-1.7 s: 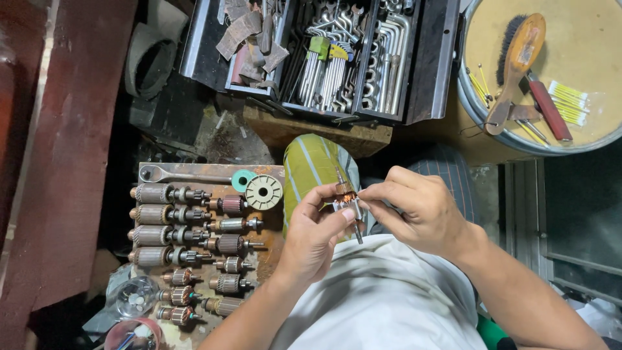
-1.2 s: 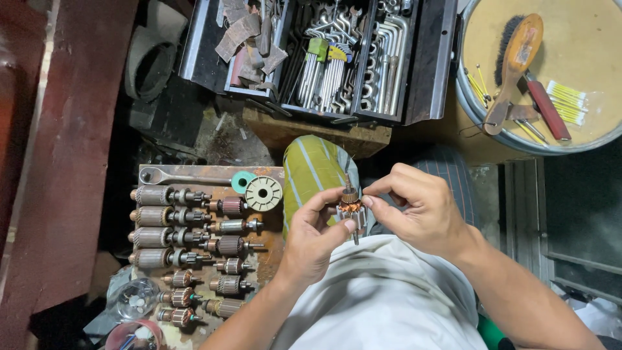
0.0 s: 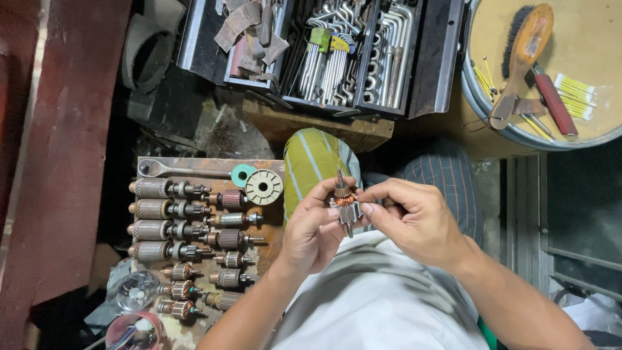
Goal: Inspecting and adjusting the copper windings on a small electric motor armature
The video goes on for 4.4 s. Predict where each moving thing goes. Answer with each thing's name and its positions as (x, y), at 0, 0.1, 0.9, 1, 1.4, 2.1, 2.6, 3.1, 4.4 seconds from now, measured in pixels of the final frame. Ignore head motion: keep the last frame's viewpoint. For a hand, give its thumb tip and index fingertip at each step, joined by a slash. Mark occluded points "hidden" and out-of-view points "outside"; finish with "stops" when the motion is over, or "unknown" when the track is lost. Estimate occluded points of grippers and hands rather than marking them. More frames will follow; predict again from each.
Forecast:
small copper-wound motor armature: (347, 208) (346, 208) (342, 207) (341, 207) (340, 201) (339, 199) (344, 206) (343, 205) (342, 195)
left hand: (338, 212)/(350, 180) (335, 212)/(351, 183) (337, 199)/(348, 185) (334, 197)/(346, 183) (328, 189)/(342, 178) (329, 190)/(335, 177) (333, 201)/(342, 185) (334, 197)/(339, 185) (327, 192)/(343, 170)
right hand: (366, 206)/(359, 206) (367, 208)/(360, 206) (362, 217)/(354, 215) (360, 217)/(351, 214) (360, 216)/(349, 214) (351, 217)/(357, 210) (353, 220)/(360, 214) stops

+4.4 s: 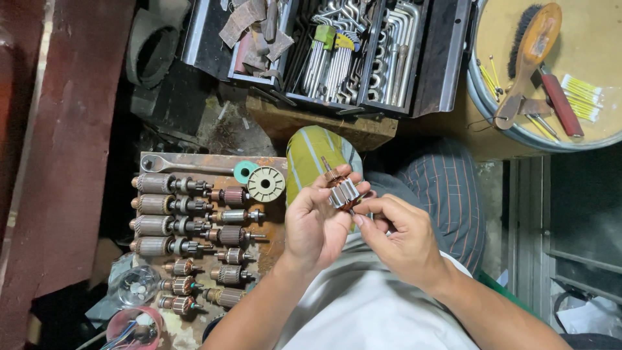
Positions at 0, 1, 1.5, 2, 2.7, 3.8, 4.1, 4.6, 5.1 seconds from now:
small copper-wound motor armature: (344, 193) (346, 199) (347, 205) (351, 212) (353, 211) (357, 207) (356, 211) (351, 214) (343, 196)
left hand: (329, 190)/(344, 168) (341, 184)/(339, 187) (342, 180)/(348, 197) (347, 183)/(356, 199) (356, 197)/(351, 198) (352, 220)/(353, 181) (344, 223)/(356, 188) (340, 223)/(355, 192) (329, 204)/(349, 172)
right hand: (358, 217)/(353, 213) (367, 210)/(361, 211) (366, 205)/(362, 208) (362, 197)/(360, 199) (364, 200)/(362, 202) (377, 192)/(381, 193) (378, 195)/(383, 198) (377, 202)/(383, 207) (374, 205)/(369, 202)

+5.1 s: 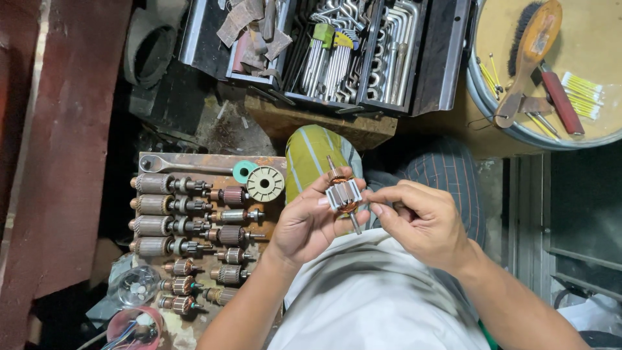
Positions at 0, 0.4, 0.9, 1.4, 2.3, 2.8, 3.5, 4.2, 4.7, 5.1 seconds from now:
small copper-wound motor armature: (343, 194) (344, 190) (347, 187) (346, 188) (349, 201) (352, 207) (354, 206) (351, 207) (343, 194) (343, 188)
left hand: (328, 202)/(348, 171) (329, 200)/(352, 170) (331, 194)/(351, 170) (334, 189)/(344, 180) (352, 199)/(347, 189) (357, 217)/(346, 189) (351, 224)/(353, 186) (342, 221)/(346, 182) (330, 204)/(342, 170) (329, 198)/(342, 168)
right hand: (374, 203)/(369, 201) (374, 205)/(369, 202) (372, 209)/(362, 206) (370, 205)/(361, 206) (366, 190)/(366, 192) (367, 190)/(366, 191) (372, 192)/(376, 190) (374, 196)/(373, 196) (374, 199)/(368, 198) (374, 204)/(367, 204)

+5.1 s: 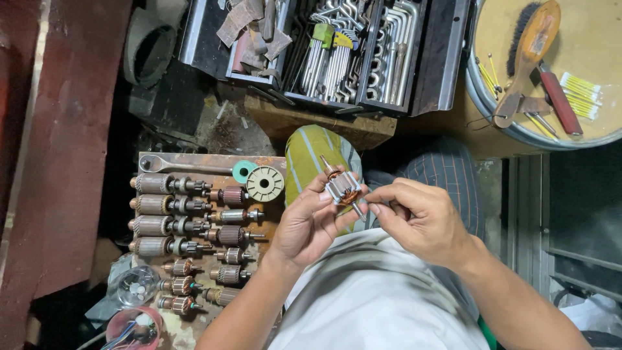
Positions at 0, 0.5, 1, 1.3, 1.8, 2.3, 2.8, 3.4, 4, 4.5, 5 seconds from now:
small copper-wound motor armature: (343, 188) (340, 195) (343, 200) (343, 200) (345, 204) (350, 207) (353, 206) (352, 209) (344, 199) (344, 194) (345, 193)
left hand: (329, 197)/(342, 167) (339, 193)/(337, 180) (347, 197)/(339, 186) (348, 198)/(339, 187) (351, 206)/(342, 189) (355, 219)/(345, 187) (353, 225)/(351, 187) (345, 222)/(348, 186) (335, 210)/(344, 175) (331, 206)/(344, 172) (334, 197)/(338, 177)
right hand: (374, 204)/(367, 204) (368, 204)/(362, 212) (366, 194)/(365, 196) (365, 195)/(365, 195) (364, 190)/(364, 193) (367, 188)/(367, 189) (368, 187)/(374, 190) (370, 191)/(375, 196) (374, 196)/(366, 196) (374, 203)/(364, 202) (371, 207)/(364, 211)

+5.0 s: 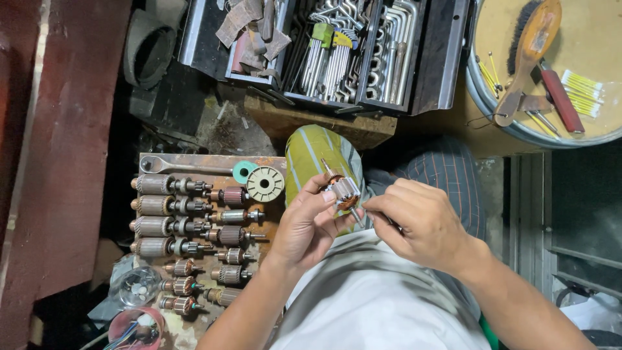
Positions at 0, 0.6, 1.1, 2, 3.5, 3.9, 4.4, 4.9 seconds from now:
small copper-wound motor armature: (344, 192) (340, 198) (342, 200) (349, 204) (376, 178) (377, 173) (370, 160) (366, 147)
left hand: (333, 197)/(337, 177) (343, 193)/(337, 185) (346, 198)/(339, 188) (357, 214)/(345, 186) (371, 192)/(378, 159) (370, 184)/(377, 151) (357, 171)/(367, 135) (353, 159)/(364, 124)
right hand: (370, 207)/(363, 211) (359, 203)/(362, 205) (363, 196)/(363, 197) (371, 191)/(372, 193) (404, 160)/(408, 163) (407, 151)/(409, 156) (411, 151)/(402, 148) (407, 148)/(398, 148)

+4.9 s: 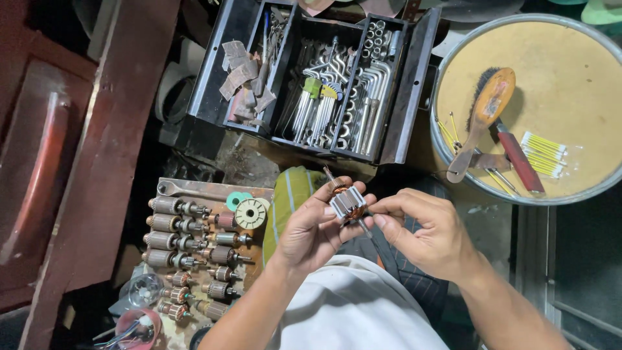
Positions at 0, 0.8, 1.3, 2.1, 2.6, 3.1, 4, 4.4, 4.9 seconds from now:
small copper-wound motor armature: (347, 202) (350, 189) (348, 190) (355, 186) (358, 186) (359, 183) (363, 179) (358, 179) (351, 163)
left hand: (335, 213)/(347, 181) (334, 193)/(345, 172) (350, 182)/(346, 180) (357, 178)/(353, 175) (362, 185)/(358, 170) (367, 198)/(357, 166) (358, 195)/(361, 159) (350, 190)/(354, 153) (339, 172)/(348, 137)
right hand: (376, 215)/(369, 213) (379, 204)/(367, 207) (383, 183)/(375, 188) (371, 160)/(373, 161) (372, 161)/(375, 160) (376, 162)/(379, 162) (386, 165)/(388, 163) (382, 169)/(381, 167) (379, 169)/(371, 162)

